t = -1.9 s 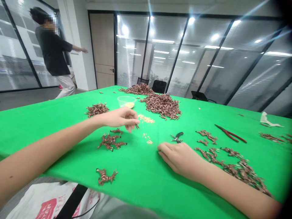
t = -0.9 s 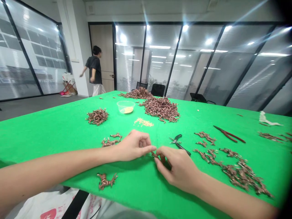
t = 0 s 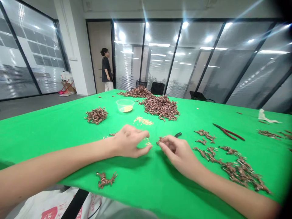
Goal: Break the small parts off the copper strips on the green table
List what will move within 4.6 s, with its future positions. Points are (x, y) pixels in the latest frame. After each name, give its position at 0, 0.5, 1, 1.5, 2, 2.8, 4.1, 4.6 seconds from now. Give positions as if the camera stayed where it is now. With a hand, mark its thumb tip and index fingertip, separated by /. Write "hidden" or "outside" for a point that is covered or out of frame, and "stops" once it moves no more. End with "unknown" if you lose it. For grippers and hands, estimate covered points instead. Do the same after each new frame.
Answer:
small copper-brown animal-shaped piece: (160, 142) (160, 142) (157, 146) (157, 149) (158, 145) (156, 148) (149, 142) (149, 142)
left hand: (150, 147)/(148, 141) (143, 151)/(142, 146) (143, 150)/(143, 148) (144, 156)/(144, 154) (150, 159)/(152, 161) (158, 147)/(159, 146) (152, 143)/(151, 144) (152, 143)/(151, 143)
right hand: (159, 144)/(160, 148) (159, 144)/(160, 148) (157, 149)/(159, 153) (157, 152)/(158, 157) (158, 147)/(160, 153) (157, 150)/(155, 151) (151, 210)/(157, 192) (155, 197)/(157, 206)

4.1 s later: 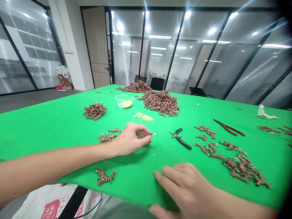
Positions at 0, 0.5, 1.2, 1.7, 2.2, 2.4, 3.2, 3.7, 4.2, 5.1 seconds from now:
small copper-brown animal-shaped piece: (149, 138) (150, 138) (150, 138) (153, 143) (153, 143) (153, 143) (153, 146) (153, 146) (155, 145) (156, 146)
left hand: (152, 139)/(152, 140) (153, 139)/(152, 139) (151, 141)/(154, 143) (155, 149)/(157, 148) (154, 148)/(155, 149) (154, 147)/(154, 149) (154, 148)/(155, 148) (152, 148)/(158, 146) (154, 148)/(157, 142) (156, 151)/(160, 143)
right hand: (152, 207)/(158, 188) (157, 194)/(158, 204) (159, 143)/(162, 151) (156, 146)/(161, 154) (155, 146)/(160, 153) (156, 146)/(159, 153) (159, 150)/(158, 156) (161, 148)/(160, 154) (162, 148)/(159, 152) (162, 148)/(158, 151)

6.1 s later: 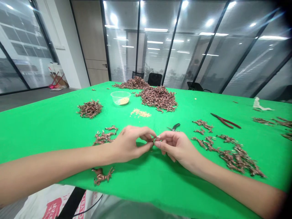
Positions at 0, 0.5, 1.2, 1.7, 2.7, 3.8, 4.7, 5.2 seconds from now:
small copper-brown animal-shaped piece: (154, 141) (151, 140) (148, 134) (149, 135) (150, 136) (149, 136) (152, 143) (155, 142)
left hand: (152, 145)/(157, 140) (152, 140)/(153, 137) (148, 134)/(151, 132) (148, 136)/(152, 134) (148, 137)/(152, 136) (148, 137)/(152, 136) (154, 144)/(156, 141) (155, 146)/(161, 141)
right hand: (153, 146)/(156, 144) (155, 146)/(156, 149) (153, 175)/(149, 172) (151, 215)/(145, 196) (155, 166)/(156, 171) (159, 202)/(157, 210) (157, 145)/(159, 148) (156, 142)/(158, 146)

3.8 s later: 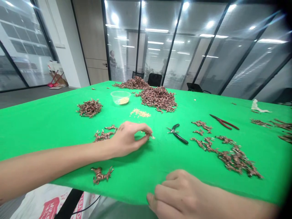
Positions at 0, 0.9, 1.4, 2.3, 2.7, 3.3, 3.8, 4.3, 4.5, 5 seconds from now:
small copper-brown animal-shaped piece: (149, 136) (151, 142) (154, 141) (151, 139) (155, 141) (155, 140) (156, 138) stops
left hand: (147, 137)/(151, 136) (153, 143)/(156, 141) (154, 145)/(160, 141) (154, 142)/(158, 139) (157, 140)/(154, 134) (157, 139)/(155, 136) (157, 149)/(156, 137) (156, 150)/(155, 137) (157, 149)/(155, 138) (157, 147)/(157, 137)
right hand: (158, 201)/(156, 209) (157, 145)/(159, 148) (155, 141)/(158, 145) (157, 137)/(159, 141) (157, 137)/(159, 141) (158, 136)/(157, 140) (159, 136)/(158, 140) stops

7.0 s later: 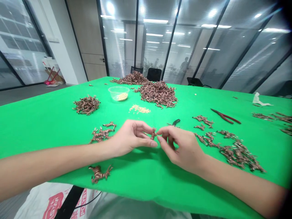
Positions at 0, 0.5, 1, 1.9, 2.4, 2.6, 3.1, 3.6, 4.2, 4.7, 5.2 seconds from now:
small copper-brown animal-shaped piece: (153, 134) (148, 126) (149, 127) (149, 128) (149, 128) (149, 128) (153, 133) (155, 136) (155, 139) (155, 139) (153, 136)
left hand: (158, 147)/(153, 134) (156, 137)/(149, 127) (157, 138)/(149, 128) (157, 137)/(149, 129) (157, 137)/(149, 129) (157, 138)/(149, 129) (158, 144)/(154, 133) (159, 147)/(156, 137) (159, 152)/(155, 141) (160, 153)/(155, 140) (158, 148)/(154, 138)
right hand: (160, 139)/(157, 138) (161, 149)/(156, 151) (156, 157)/(154, 158) (153, 202)/(150, 194) (157, 198)/(159, 210) (154, 190)/(155, 197) (160, 134)/(160, 137) (158, 132)/(160, 138) (157, 136)/(159, 141) (155, 136)/(158, 139) (157, 135)/(157, 137)

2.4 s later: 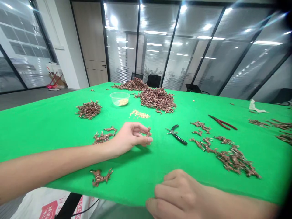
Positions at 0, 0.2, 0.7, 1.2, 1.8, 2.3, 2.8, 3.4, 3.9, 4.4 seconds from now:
small copper-brown animal-shaped piece: (149, 133) (149, 132) (152, 137) (154, 141) (154, 143) (154, 143) (153, 141) (152, 142) (153, 146) (153, 148)
left hand: (156, 142)/(149, 134) (156, 143)/(149, 134) (156, 148)/(154, 138) (158, 151)/(155, 141) (158, 156)/(154, 145) (159, 157)/(154, 144) (157, 152)/(153, 142) (158, 153)/(153, 144) (159, 160)/(154, 148) (157, 161)/(154, 149)
right hand: (156, 201)/(158, 213) (153, 193)/(154, 199) (159, 138)/(159, 142) (157, 137)/(159, 142) (156, 141)/(158, 145) (154, 141)/(157, 143) (156, 140)/(156, 142) (159, 143)/(157, 143) (157, 144)/(158, 150) (155, 147)/(163, 156)

